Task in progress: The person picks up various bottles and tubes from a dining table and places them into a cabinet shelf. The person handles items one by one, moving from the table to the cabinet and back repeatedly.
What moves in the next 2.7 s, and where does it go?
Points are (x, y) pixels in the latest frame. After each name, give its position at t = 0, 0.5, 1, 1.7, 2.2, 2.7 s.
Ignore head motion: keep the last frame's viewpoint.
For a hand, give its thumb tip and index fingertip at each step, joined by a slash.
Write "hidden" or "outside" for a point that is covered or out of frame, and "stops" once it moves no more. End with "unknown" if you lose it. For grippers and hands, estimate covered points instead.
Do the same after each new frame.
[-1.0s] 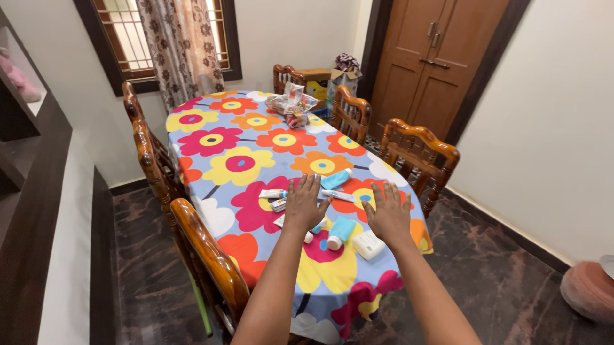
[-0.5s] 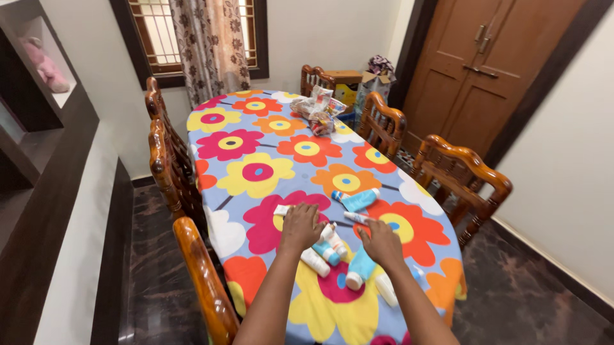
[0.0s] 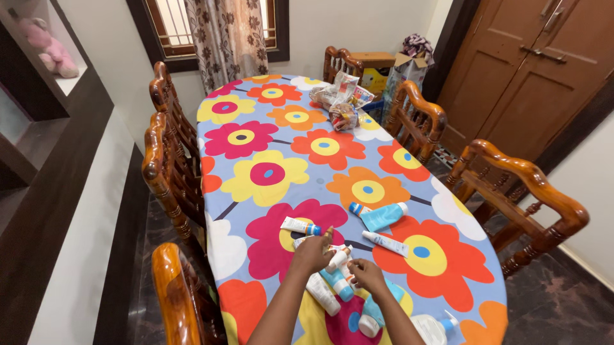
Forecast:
small dropper bottle with white cap: (344, 254) (344, 253) (347, 248) (409, 240) outside hidden
left hand: (334, 252)/(330, 243) (340, 255)/(335, 249) (350, 257)/(343, 247) (412, 256)/(410, 238) outside unknown
right hand: (349, 264)/(349, 265) (341, 263)/(345, 258) (340, 265)/(345, 253) (403, 252)/(411, 241) outside unknown

